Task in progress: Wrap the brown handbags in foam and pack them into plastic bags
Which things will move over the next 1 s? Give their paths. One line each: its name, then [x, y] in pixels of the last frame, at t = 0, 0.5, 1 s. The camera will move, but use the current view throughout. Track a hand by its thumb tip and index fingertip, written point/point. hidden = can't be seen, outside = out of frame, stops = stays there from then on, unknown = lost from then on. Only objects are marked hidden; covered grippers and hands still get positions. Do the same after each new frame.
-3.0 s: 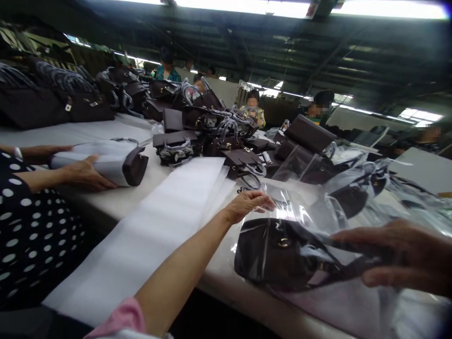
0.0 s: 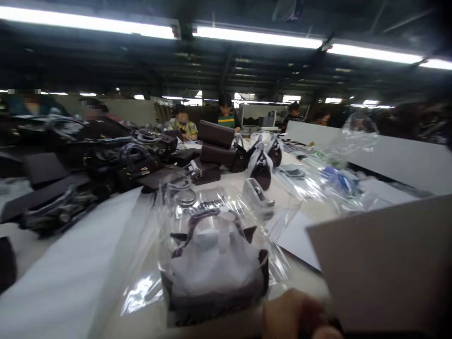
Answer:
left hand: [319, 305]/[321, 314] [175, 202]/[176, 191] [161, 194]/[147, 229]

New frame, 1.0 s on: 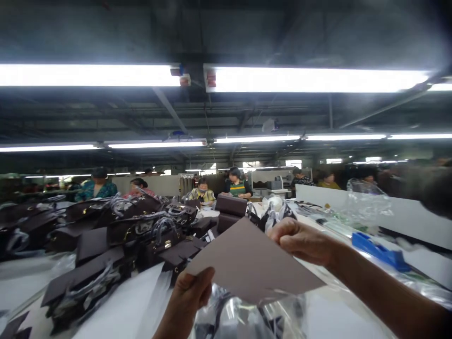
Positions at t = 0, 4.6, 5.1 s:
clear printed plastic bag: [251, 313] [251, 313] outside
cardboard insert sheet: [251, 264] [193, 252] [216, 253]
left hand: [214, 269]/[201, 300] [189, 271]/[198, 284] [218, 272]/[220, 277]
right hand: [281, 246]/[272, 252] [204, 305]/[208, 254] unknown

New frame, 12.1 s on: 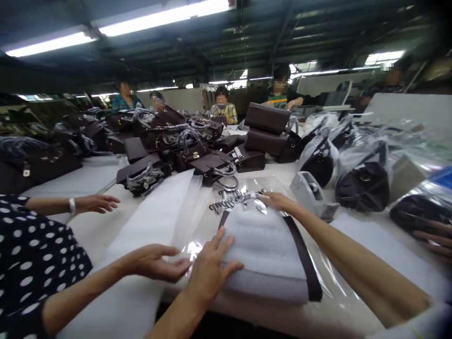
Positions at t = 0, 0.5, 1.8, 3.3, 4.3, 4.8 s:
foam-wrapped brown handbag: [267, 252] [261, 243] [265, 246] [251, 229] [252, 239] [248, 239]
piece of clear tape: hidden hidden hidden [326, 193] [304, 247] [290, 256]
left hand: [238, 264]/[234, 236] [259, 287]/[258, 239] [275, 298]/[302, 279] [280, 270]/[292, 260] [281, 278]/[292, 262] [279, 279]/[288, 267]
right hand: [259, 195]/[259, 192] [267, 280]/[258, 251] [302, 289]/[319, 268] [326, 185]/[325, 190] [311, 248]/[316, 260] [289, 255]/[295, 266]

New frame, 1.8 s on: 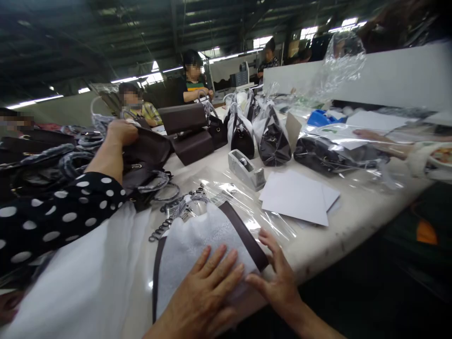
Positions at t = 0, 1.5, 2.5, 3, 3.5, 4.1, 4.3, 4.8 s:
foam-wrapped brown handbag: [206, 259] [190, 246] [194, 258] [190, 261] [188, 260] [190, 259] [190, 259] [193, 254]
piece of clear tape: hidden [251, 167] [237, 238] [231, 253] [229, 260] hidden hidden hidden
left hand: [232, 308]/[245, 270] [229, 273]/[235, 255] [230, 282]/[235, 257] [228, 285]/[233, 265] [228, 281]/[234, 265] stops
right hand: [249, 280]/[257, 246] [248, 160]/[250, 164] [239, 238]/[250, 243] [229, 252]/[238, 260] [235, 268]/[234, 258] [259, 272]/[254, 265] [256, 264]/[243, 265] [252, 261]/[247, 254]

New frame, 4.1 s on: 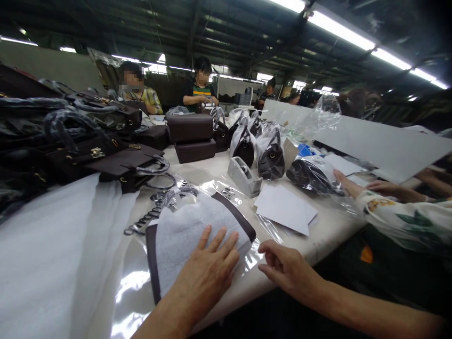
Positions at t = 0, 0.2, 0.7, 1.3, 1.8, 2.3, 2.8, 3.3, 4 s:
foam-wrapped brown handbag: [196, 243] [197, 243] [201, 239] [200, 239] [199, 241] [198, 243] [199, 244] [197, 245] [202, 253]
left hand: [233, 266]/[237, 254] [234, 266]/[237, 254] [234, 265]/[239, 251] [235, 268]/[238, 252] [233, 270]/[238, 254] [233, 272]/[237, 255] [236, 271]/[247, 252] [235, 276]/[242, 265] [162, 324]/[163, 319]
right hand: [262, 262]/[257, 255] [259, 255]/[250, 253] [258, 250]/[252, 244] [249, 237]/[249, 240] [240, 246]/[249, 249] [239, 255]/[249, 262] [241, 256]/[253, 266] [234, 232]/[224, 224] [189, 286]/[177, 270]

